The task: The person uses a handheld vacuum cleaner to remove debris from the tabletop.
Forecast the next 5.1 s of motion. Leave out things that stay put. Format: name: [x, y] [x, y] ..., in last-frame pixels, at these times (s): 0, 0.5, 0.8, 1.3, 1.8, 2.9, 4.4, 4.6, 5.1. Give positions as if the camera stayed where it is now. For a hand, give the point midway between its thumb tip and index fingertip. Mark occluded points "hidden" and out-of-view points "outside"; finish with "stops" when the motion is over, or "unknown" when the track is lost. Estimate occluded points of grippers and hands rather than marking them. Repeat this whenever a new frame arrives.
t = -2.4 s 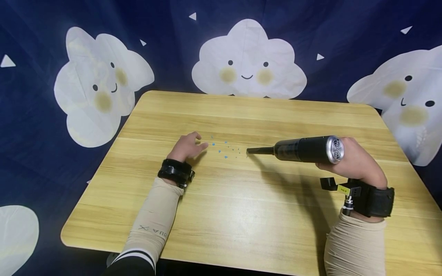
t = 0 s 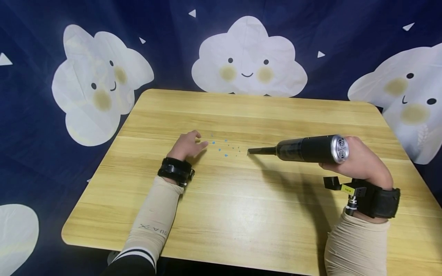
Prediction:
black handheld vacuum cleaner: [308, 150] [308, 150] [308, 150] [308, 151] [306, 155] [283, 154] stops
right hand: [326, 162] [326, 163] [327, 163] [326, 164] [322, 167] [298, 164] stops

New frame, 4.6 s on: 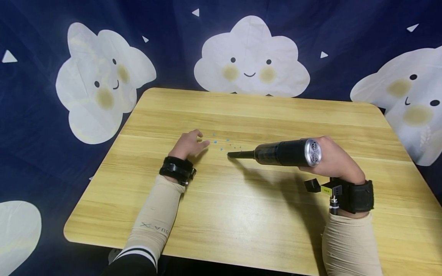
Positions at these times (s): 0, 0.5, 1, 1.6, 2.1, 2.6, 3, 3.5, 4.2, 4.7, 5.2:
black handheld vacuum cleaner: [284, 153] [286, 151] [290, 150] [297, 148] [317, 148] [337, 152] [317, 150] [306, 149] [297, 150] [300, 150] [304, 148]
right hand: [301, 162] [301, 162] [303, 160] [308, 158] [327, 159] [347, 165] [328, 158] [316, 157] [313, 162] [318, 163] [320, 161]

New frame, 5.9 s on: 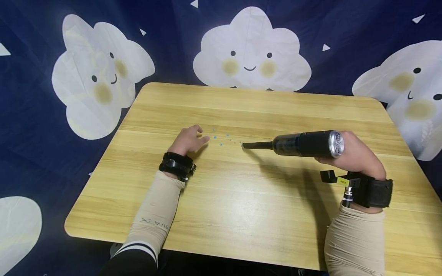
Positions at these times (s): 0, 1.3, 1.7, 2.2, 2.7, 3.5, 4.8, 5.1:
black handheld vacuum cleaner: [304, 144] [304, 143] [313, 141] [323, 140] [319, 140] [320, 139] [313, 142] [314, 144]
left hand: [204, 135] [204, 135] [204, 135] [225, 132] [236, 140] [236, 139] [214, 133] [212, 132]
right hand: [322, 157] [320, 155] [322, 150] [331, 151] [327, 149] [329, 149] [324, 151] [326, 154]

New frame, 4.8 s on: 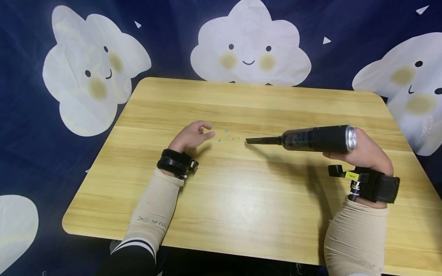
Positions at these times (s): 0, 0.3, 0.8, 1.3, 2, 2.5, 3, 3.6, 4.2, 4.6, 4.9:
black handheld vacuum cleaner: [313, 139] [313, 140] [311, 141] [307, 145] [306, 148] [304, 139] [294, 140] [292, 140] stops
right hand: [324, 148] [326, 151] [326, 153] [327, 157] [324, 161] [323, 150] [315, 149] [312, 150] [311, 149] [309, 149] [308, 148]

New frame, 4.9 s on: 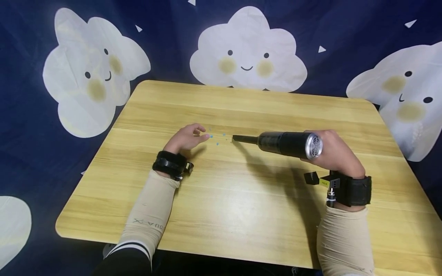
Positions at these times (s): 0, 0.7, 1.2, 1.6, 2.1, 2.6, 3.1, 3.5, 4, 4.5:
right hand: [304, 152] [303, 152] [302, 153] [302, 153] [301, 151] [297, 151] stops

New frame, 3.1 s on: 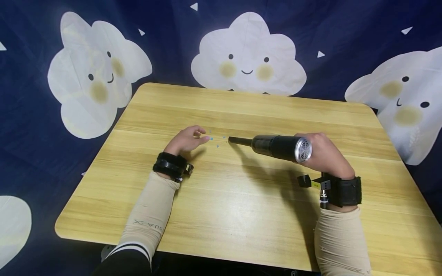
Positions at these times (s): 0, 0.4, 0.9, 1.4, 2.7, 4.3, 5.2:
black handheld vacuum cleaner: [278, 147] [278, 148] [279, 147] [279, 144] [272, 144] [272, 147] [269, 149]
right hand: [295, 153] [294, 155] [295, 155] [295, 154] [288, 152] [287, 155] [285, 156]

